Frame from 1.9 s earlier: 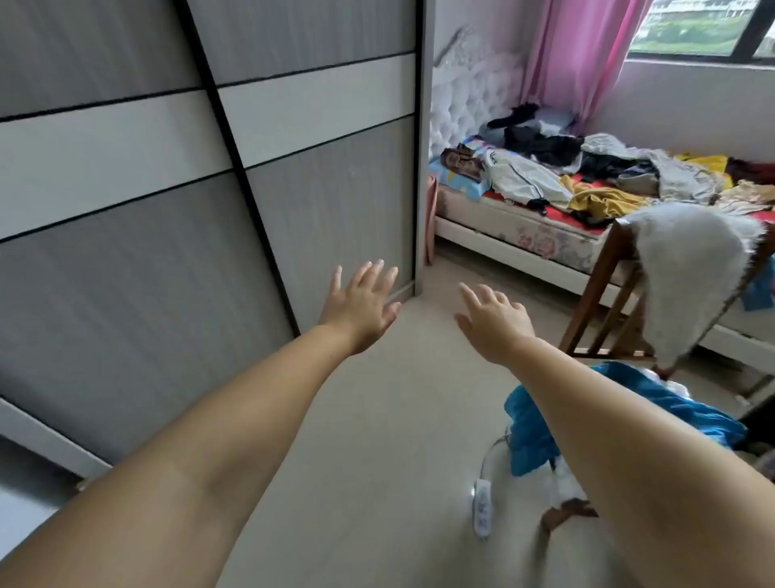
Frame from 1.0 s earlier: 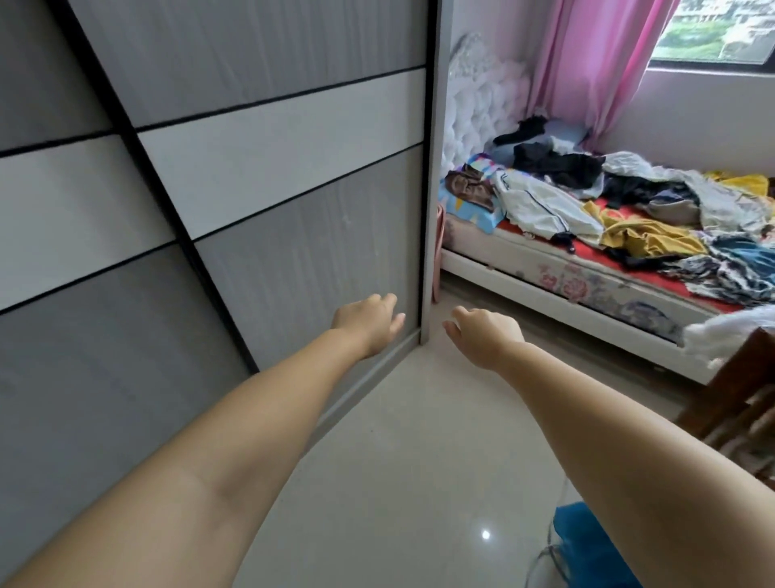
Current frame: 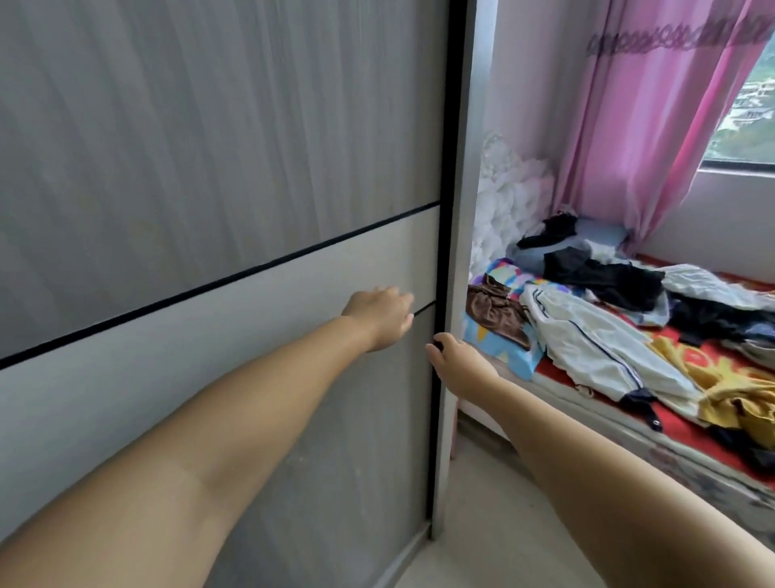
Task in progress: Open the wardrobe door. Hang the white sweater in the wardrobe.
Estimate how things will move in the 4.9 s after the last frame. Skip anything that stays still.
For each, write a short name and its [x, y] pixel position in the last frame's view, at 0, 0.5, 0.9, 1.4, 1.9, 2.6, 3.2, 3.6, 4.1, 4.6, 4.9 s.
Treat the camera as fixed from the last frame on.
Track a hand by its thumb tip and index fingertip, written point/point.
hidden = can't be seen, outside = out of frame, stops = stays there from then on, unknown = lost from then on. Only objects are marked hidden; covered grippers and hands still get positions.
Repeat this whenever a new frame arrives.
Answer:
gray sliding wardrobe door with white band: [236, 333] [274, 293] [275, 311] [225, 333] outside outside hidden hidden outside hidden hidden
left hand: [410, 308]/[401, 302] [433, 265]/[444, 251] [435, 262]/[445, 248] [394, 282]/[409, 263] [263, 334]/[270, 324] outside outside outside [210, 381]/[189, 413] [676, 454]/[643, 463] outside
right hand: [429, 346]/[434, 345] [417, 291]/[441, 288] [427, 288]/[443, 288] [391, 306]/[413, 300] [272, 373]/[289, 369] outside/[32, 521] outside outside [280, 399]/[297, 405] [723, 507]/[729, 534] outside

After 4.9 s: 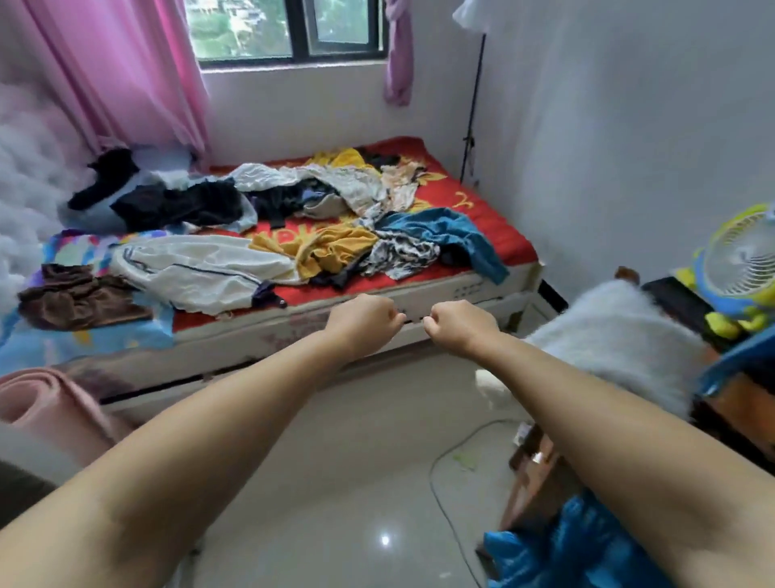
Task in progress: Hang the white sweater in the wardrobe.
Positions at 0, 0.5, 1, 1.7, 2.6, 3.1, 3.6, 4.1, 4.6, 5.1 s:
fluffy white sweater: [618, 346] [605, 342] [613, 366] [586, 276] [240, 301] [155, 412] outside outside outside outside
left hand: [404, 310]/[387, 328] [520, 377]/[525, 343] [598, 374]/[620, 308] [576, 194]/[566, 210] [258, 243]/[275, 241] [66, 319]/[113, 298] outside outside outside unknown
right hand: [424, 314]/[435, 329] [551, 381]/[556, 336] [684, 370]/[676, 396] [565, 278]/[597, 247] [318, 257]/[318, 249] [200, 306]/[193, 315] outside outside unknown

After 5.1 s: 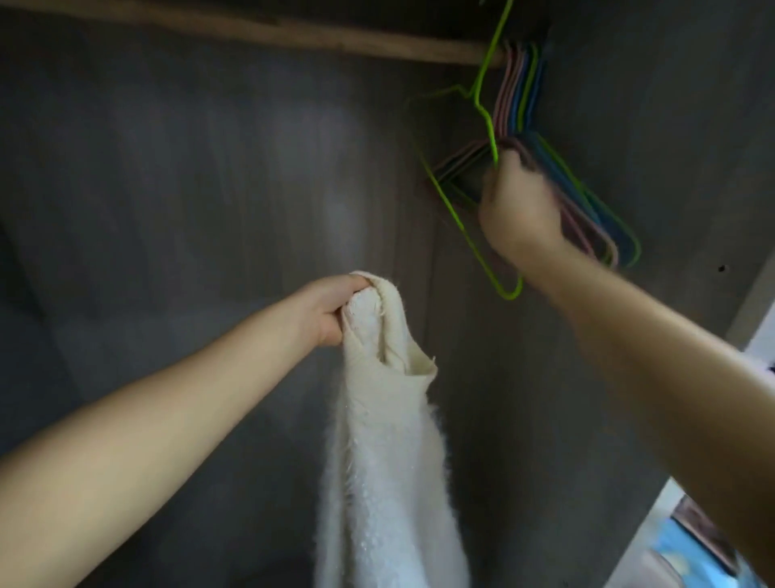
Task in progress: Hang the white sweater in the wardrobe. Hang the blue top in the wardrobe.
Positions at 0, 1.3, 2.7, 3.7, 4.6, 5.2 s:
fluffy white sweater: [387, 467] outside outside outside hidden hidden
lime green hanger: [470, 164] [409, 451] outside outside hidden hidden
left hand: [379, 299]/[390, 302] [276, 392]/[279, 385] outside [15, 244]/[34, 207] outside unknown
right hand: [496, 176]/[501, 176] [394, 440]/[412, 514] outside [113, 235]/[129, 237] outside unknown

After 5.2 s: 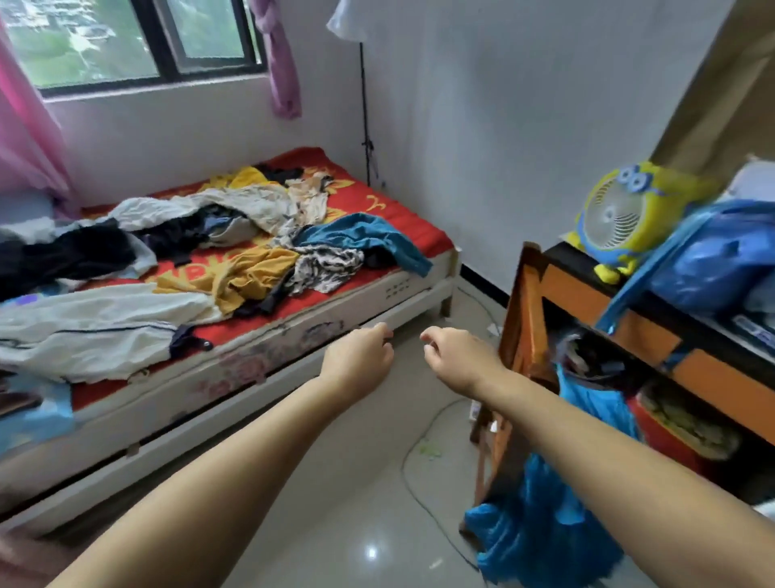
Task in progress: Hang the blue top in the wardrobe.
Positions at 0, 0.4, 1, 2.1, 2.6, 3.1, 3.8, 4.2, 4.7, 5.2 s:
blue top: [551, 509] [551, 509] [579, 473] [626, 451] [617, 370] [382, 453] outside outside outside hidden
left hand: [385, 337]/[388, 328] [646, 331]/[639, 332] [617, 418]/[610, 421] [650, 359]/[658, 364] [585, 295]/[590, 317] outside outside unknown
right hand: [425, 339]/[419, 330] [679, 369]/[662, 371] [689, 438]/[684, 444] [680, 340]/[671, 337] [705, 191]/[729, 194] [204, 366]/[167, 440] outside outside unknown

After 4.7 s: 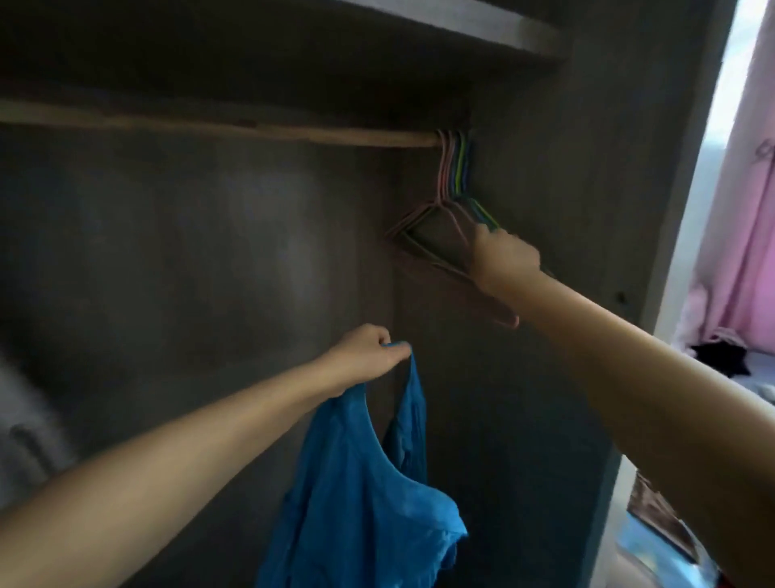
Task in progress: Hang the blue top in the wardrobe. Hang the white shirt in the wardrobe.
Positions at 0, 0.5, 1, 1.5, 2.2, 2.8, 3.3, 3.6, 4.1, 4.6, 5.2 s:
blue top: [357, 503] [322, 482] [355, 554] [389, 549] [390, 520] [209, 446] [48, 461] [51, 494] [51, 494] hidden hidden
pink hanger: [446, 249] [430, 235] [482, 307] [467, 463] [403, 422] outside outside outside hidden hidden hidden
left hand: [409, 343]/[389, 354] [340, 322]/[323, 342] [367, 356]/[356, 390] [315, 376]/[328, 392] [336, 372]/[330, 374] outside/[20, 254] outside outside [402, 425]/[405, 404] outside unknown
right hand: [479, 256]/[481, 233] [449, 306]/[453, 304] [552, 311]/[522, 344] [468, 391]/[463, 433] [348, 337]/[338, 343] outside outside outside/[14, 195] [448, 436]/[446, 414] outside unknown

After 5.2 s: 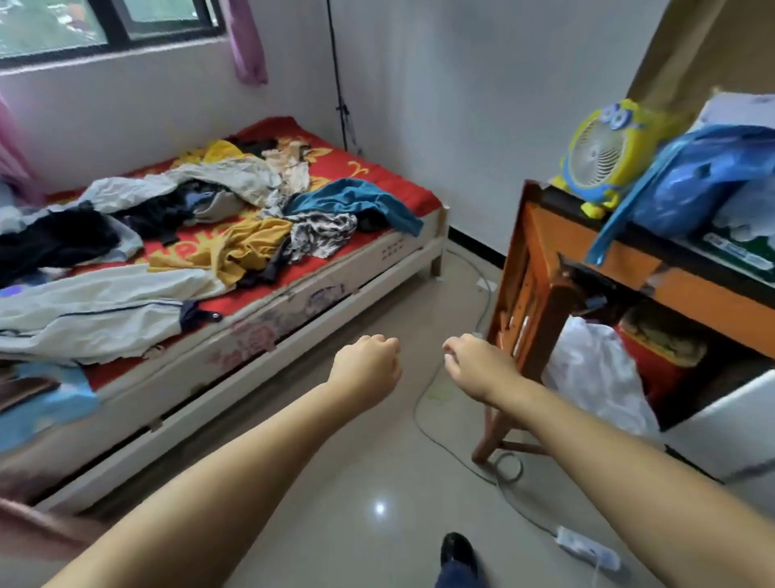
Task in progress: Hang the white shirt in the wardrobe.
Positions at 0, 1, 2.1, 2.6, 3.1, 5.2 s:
thin white shirt: [596, 376] [610, 347] [715, 281] [766, 186] [404, 218] outside
left hand: [394, 351]/[394, 348] [578, 366]/[575, 355] [625, 229]/[636, 229] [562, 54]/[585, 55] [28, 61]/[58, 77] outside
right hand: [446, 351]/[444, 347] [613, 385]/[611, 380] [731, 251]/[736, 251] outside outside outside

